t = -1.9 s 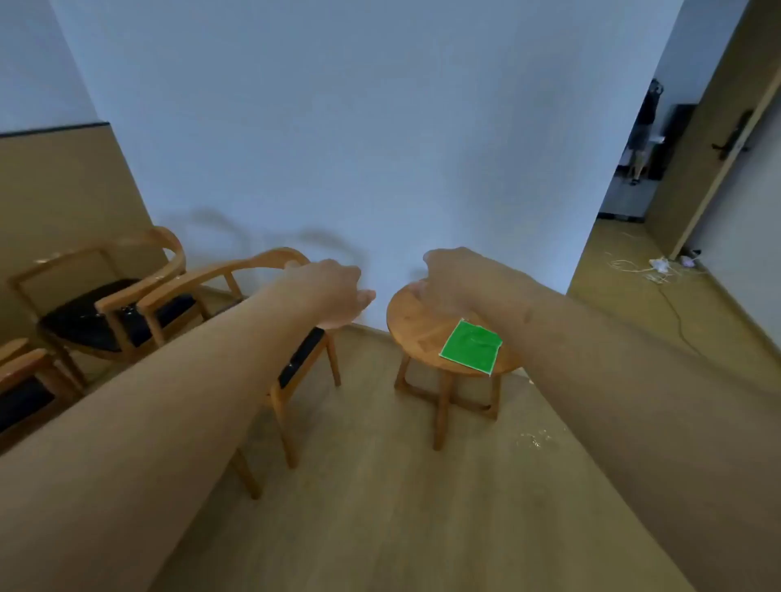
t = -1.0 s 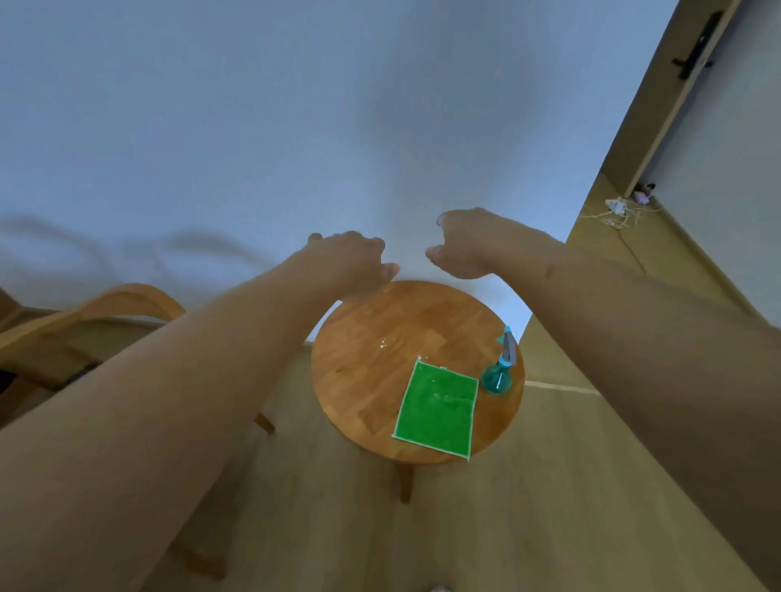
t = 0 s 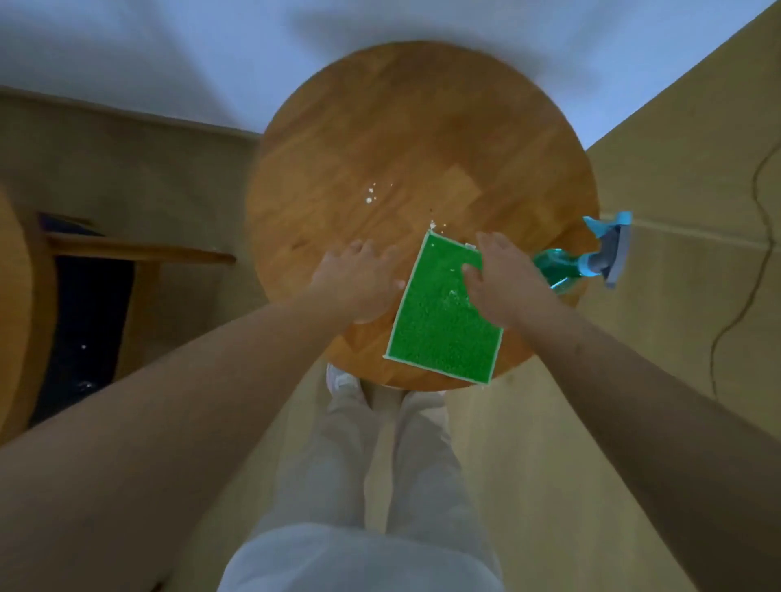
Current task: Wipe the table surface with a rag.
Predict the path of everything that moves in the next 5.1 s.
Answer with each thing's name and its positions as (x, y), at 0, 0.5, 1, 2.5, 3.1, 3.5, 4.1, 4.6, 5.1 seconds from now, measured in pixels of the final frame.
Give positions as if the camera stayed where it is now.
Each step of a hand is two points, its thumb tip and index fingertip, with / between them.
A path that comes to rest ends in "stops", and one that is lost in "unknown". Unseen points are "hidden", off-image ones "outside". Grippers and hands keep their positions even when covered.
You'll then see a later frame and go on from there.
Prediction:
green cleaning rag: (448, 309) (453, 297) (460, 274) (366, 220) (330, 136) (366, 165) (329, 257) (284, 201) (346, 327)
left hand: (403, 276)/(395, 241) (415, 298)/(414, 261) (346, 232)/(325, 195) (270, 206)/(242, 185) (272, 206)/(247, 186) (269, 206)/(243, 187) (239, 208)/(229, 193) (229, 235)/(257, 227) (281, 281)/(247, 265)
right hand: (464, 262)/(480, 232) (419, 300)/(438, 262) (435, 265)/(465, 242) (340, 230)/(338, 196) (295, 139)/(304, 101) (340, 168)/(341, 132) (303, 278)/(293, 245) (248, 202)/(254, 165) (325, 353)/(316, 320)

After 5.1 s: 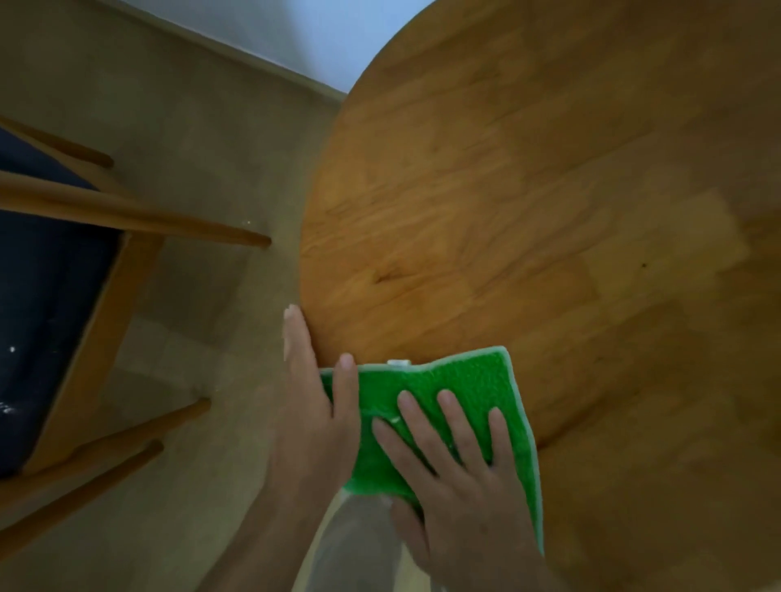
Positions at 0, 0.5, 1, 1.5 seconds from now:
green cleaning rag: (430, 439) (455, 435) (593, 501) (684, 529)
left hand: (343, 347)/(288, 301) (517, 416)/(504, 336) (608, 491)/(608, 419) outside
right hand: (388, 487)/(383, 417) (403, 465)/(432, 382) (516, 490)/(572, 422) (629, 535)/(636, 489)

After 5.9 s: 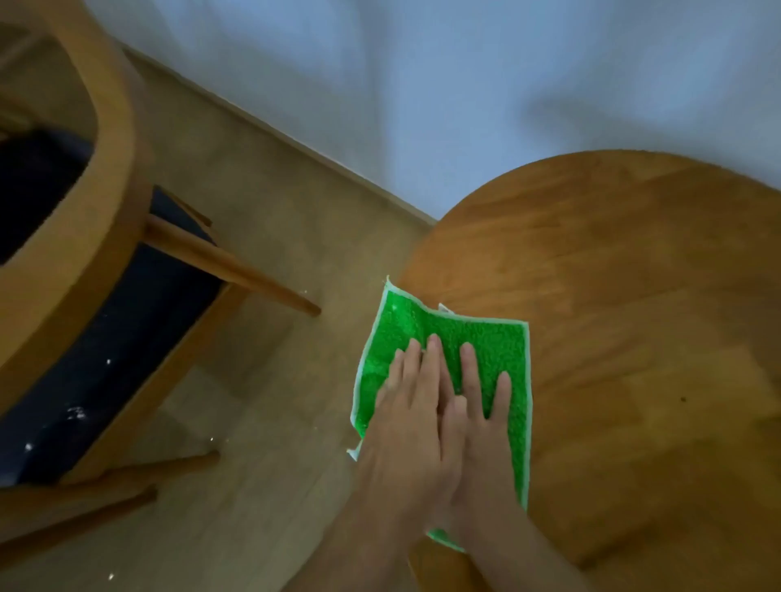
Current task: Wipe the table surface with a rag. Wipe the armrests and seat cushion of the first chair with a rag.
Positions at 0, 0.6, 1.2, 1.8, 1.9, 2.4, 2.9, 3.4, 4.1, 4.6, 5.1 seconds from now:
green cleaning rag: (445, 409) (451, 508) outside outside outside outside outside outside outside outside outside
left hand: (461, 386)/(438, 324) (394, 536)/(357, 467) outside outside outside outside outside outside outside outside outside
right hand: (402, 426)/(414, 362) (395, 540)/(377, 490) outside outside outside outside outside outside outside outside outside

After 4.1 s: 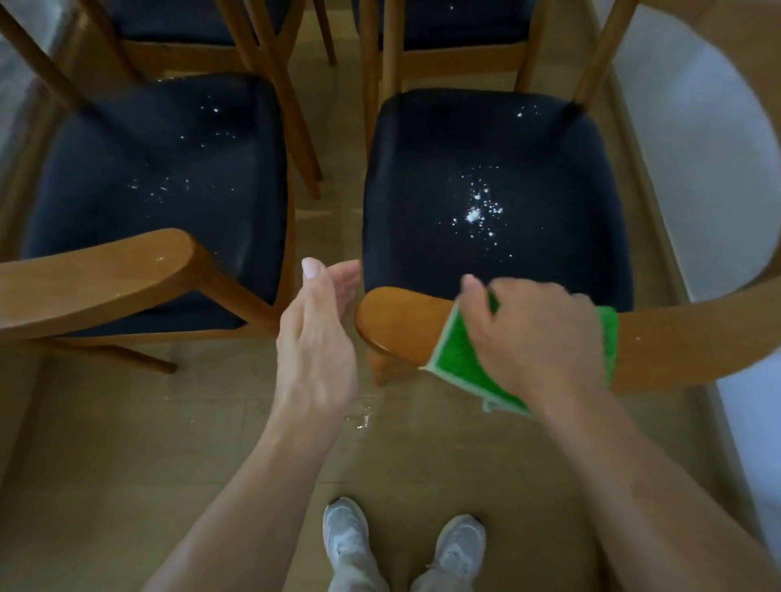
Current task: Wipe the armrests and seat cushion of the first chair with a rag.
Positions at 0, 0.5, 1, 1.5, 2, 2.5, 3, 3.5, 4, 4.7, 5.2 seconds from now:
green cleaning rag: (525, 352) (499, 344) (591, 348) (745, 312) (428, 332) (461, 341) (471, 331) (478, 332) (698, 325) outside outside
left hand: (301, 262)/(360, 259) (418, 237)/(461, 234) (469, 229)/(496, 242) (466, 224)/(506, 249) (297, 195)/(380, 212) (239, 225)/(330, 231) (354, 204)/(440, 223) (433, 219)/(498, 244) (749, 276)/(725, 305) outside outside
right hand: (473, 272)/(496, 321) (436, 297)/(445, 320) (548, 295)/(544, 323) (710, 266)/(690, 299) (361, 271)/(374, 291) (422, 251)/(435, 302) (395, 355)/(433, 300) (382, 360)/(403, 282) (599, 376)/(635, 307) outside unknown

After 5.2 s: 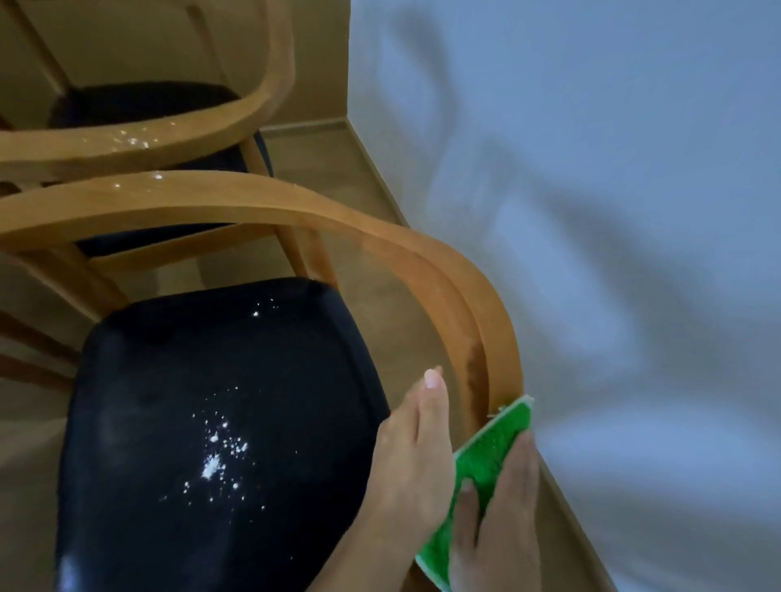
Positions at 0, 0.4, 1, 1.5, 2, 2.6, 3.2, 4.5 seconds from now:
green cleaning rag: (465, 408) (452, 352) (437, 284) (342, 229) (273, 207) (211, 196) (138, 195) (163, 369)
left hand: (435, 370)/(450, 357) (429, 260)/(466, 266) (377, 218)/(410, 238) (295, 204)/(330, 193) (156, 193)/(143, 188) (22, 238)/outside outside (134, 366)/(122, 361)

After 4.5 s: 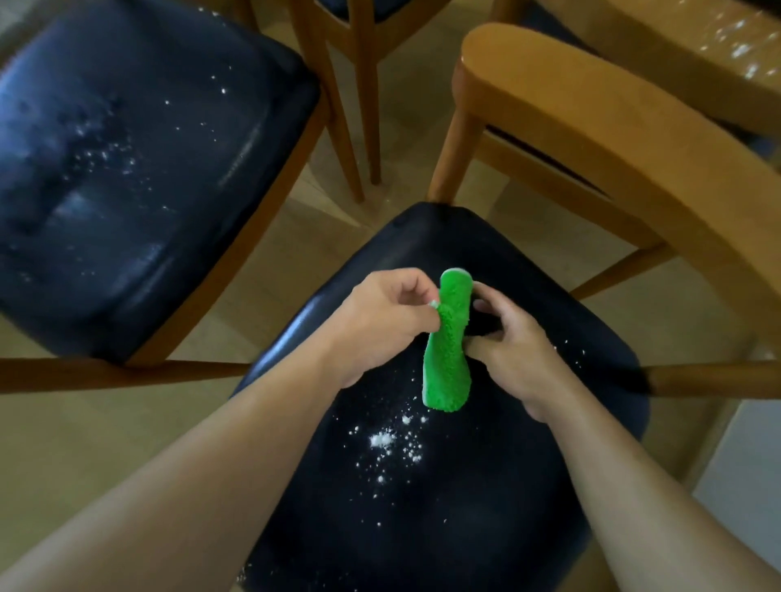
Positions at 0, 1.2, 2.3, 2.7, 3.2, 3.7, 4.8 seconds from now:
green cleaning rag: (448, 342) (407, 340) (439, 327) (392, 415) (382, 411) (418, 337) (378, 446)
left hand: (436, 322)/(437, 316) (390, 389)/(406, 390) (288, 422)/(242, 364) (282, 501)/(227, 385) (286, 495)/(226, 385) (283, 494)/(227, 386) (190, 579)/(117, 517)
right hand: (453, 339)/(453, 290) (417, 315)/(445, 278) (382, 310)/(430, 271) (352, 441)/(348, 376) (332, 429)/(353, 366) (369, 352)/(385, 297) (328, 485)/(315, 426)

